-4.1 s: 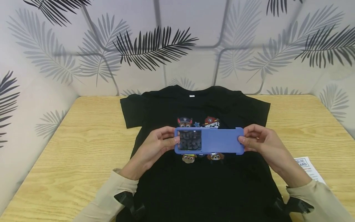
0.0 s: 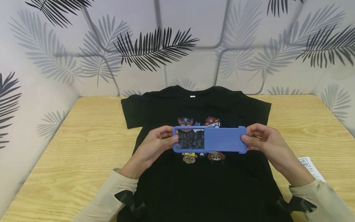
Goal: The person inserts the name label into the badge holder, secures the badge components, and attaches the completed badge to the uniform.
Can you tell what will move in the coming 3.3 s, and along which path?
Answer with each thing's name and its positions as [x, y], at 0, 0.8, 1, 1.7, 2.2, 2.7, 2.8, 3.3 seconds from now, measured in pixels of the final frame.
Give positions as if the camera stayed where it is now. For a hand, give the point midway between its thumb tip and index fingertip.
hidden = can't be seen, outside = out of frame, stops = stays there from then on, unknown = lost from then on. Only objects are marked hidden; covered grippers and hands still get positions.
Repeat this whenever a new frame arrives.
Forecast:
blue badge holder frame with clear window: [195, 139] [190, 136] [189, 134] [185, 129] stops
blue badge holder back plate: [225, 139] [228, 138] [228, 137] [225, 142] [223, 145] [221, 150] [221, 150] [220, 154]
left hand: [179, 133] [175, 130] [174, 129] [170, 126] stops
right hand: [238, 134] [240, 133] [240, 133] [237, 136] [235, 139] [234, 142] [233, 143] [231, 145]

